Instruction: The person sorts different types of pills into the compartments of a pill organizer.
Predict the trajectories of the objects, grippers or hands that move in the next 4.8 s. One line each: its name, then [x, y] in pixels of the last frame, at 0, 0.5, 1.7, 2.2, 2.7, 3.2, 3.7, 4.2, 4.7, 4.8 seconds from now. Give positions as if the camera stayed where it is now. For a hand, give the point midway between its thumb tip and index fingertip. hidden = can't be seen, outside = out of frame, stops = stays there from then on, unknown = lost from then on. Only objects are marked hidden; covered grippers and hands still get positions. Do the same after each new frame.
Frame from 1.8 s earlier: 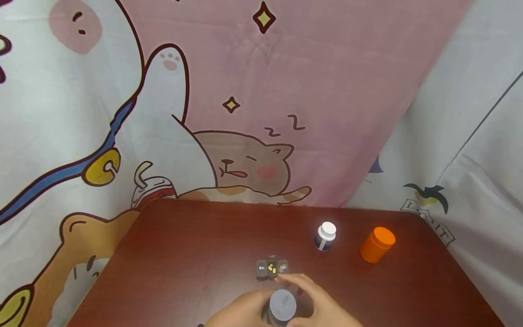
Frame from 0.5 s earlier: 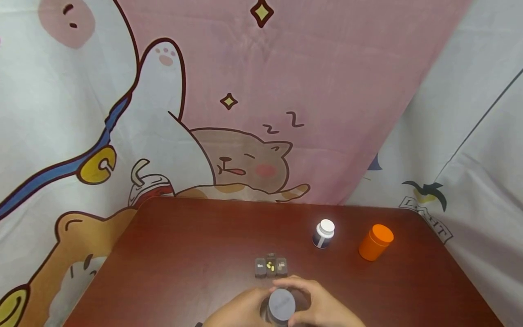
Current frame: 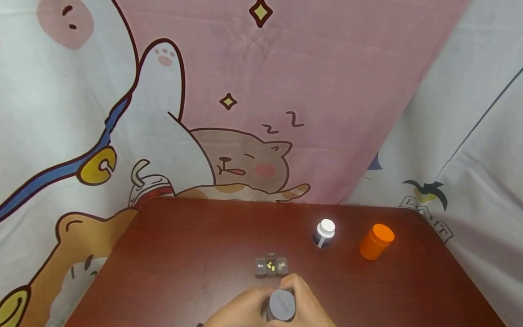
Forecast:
right hand: [273, 311] [286, 297] [277, 309] [281, 306] [280, 305] [278, 310] [278, 305] stops

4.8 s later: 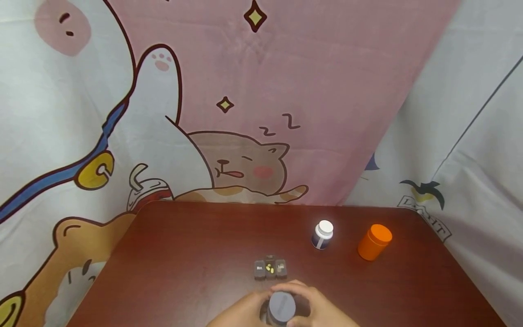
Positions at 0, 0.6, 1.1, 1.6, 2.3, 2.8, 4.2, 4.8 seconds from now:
pill bottle with gray cap: [280, 309] [330, 265] [350, 239] [347, 236] stops
left hand: [289, 320] [277, 314] [278, 315] [277, 314] [246, 277] [258, 271] stops
right hand: [278, 307] [329, 255] [354, 230] [351, 227] [349, 233] [291, 264] [268, 289] [267, 281]

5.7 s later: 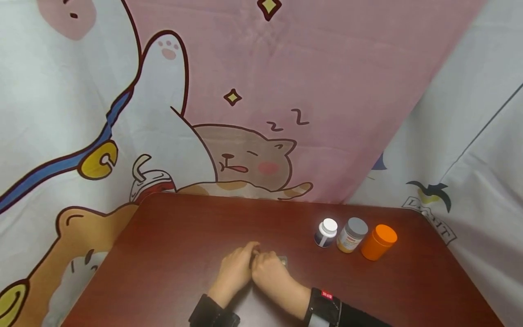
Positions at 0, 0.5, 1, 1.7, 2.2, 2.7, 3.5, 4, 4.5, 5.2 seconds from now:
small white pill bottle with dark label: [325, 235] [325, 235] [325, 235] [325, 235] [325, 235] [325, 235] [323, 236] [323, 243] [302, 283] [279, 307]
white bottle cap: [329, 225] [329, 225] [329, 225] [329, 225] [329, 225] [329, 225] [327, 227] [328, 235] [309, 273] [283, 303]
left hand: [256, 255] [257, 258] [257, 261] [257, 267] [257, 267] [251, 266] [252, 269] [250, 274] [275, 291] [287, 311]
right hand: [257, 266] [259, 267] [258, 268] [260, 253] [258, 250] [286, 241] [325, 230] [325, 237] [302, 277] [274, 308]

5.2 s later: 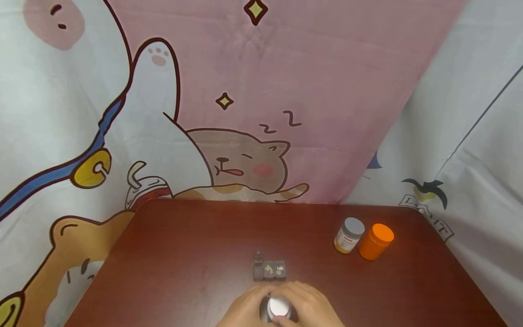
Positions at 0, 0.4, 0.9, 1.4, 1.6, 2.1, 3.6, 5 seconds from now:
right hand: [270, 312] [271, 314] [271, 312] [273, 317] [273, 318] [279, 305] [273, 310] [266, 319]

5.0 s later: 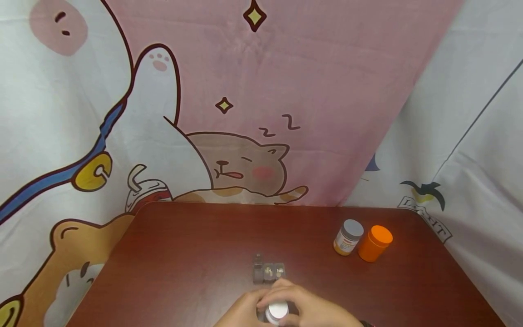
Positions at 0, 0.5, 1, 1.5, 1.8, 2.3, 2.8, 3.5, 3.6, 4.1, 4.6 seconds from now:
white bottle cap: [279, 309] [277, 305] [277, 307] [278, 308] [278, 307] [285, 305] [332, 308] [358, 313] stops
left hand: [283, 320] [283, 318] [283, 316] [283, 317] [283, 318] [284, 318] [280, 319] [280, 319] [280, 319] [279, 319] [253, 279]
right hand: [266, 321] [280, 307] [272, 314] [268, 313] [269, 312] [278, 311] [327, 317] [352, 319] [352, 319] [346, 321] [298, 319]

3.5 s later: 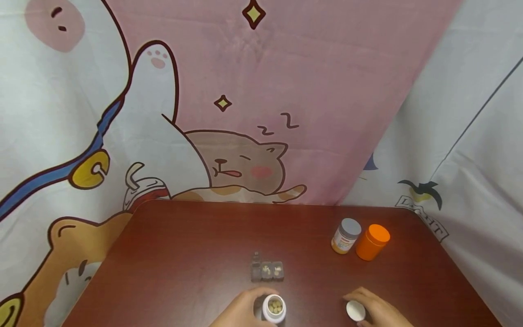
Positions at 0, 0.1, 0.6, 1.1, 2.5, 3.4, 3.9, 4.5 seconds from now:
gray three-compartment pill organizer: [267, 271] [267, 271] [267, 271] [267, 271] [256, 268] stops
small white pill bottle with dark label: [274, 312] [274, 312] [274, 312] [273, 312] [274, 265] [268, 262] stops
left hand: [278, 317] [278, 317] [277, 317] [251, 278] [252, 270] stops
right hand: [350, 317] [349, 317] [343, 319] [295, 317] [267, 270] stops

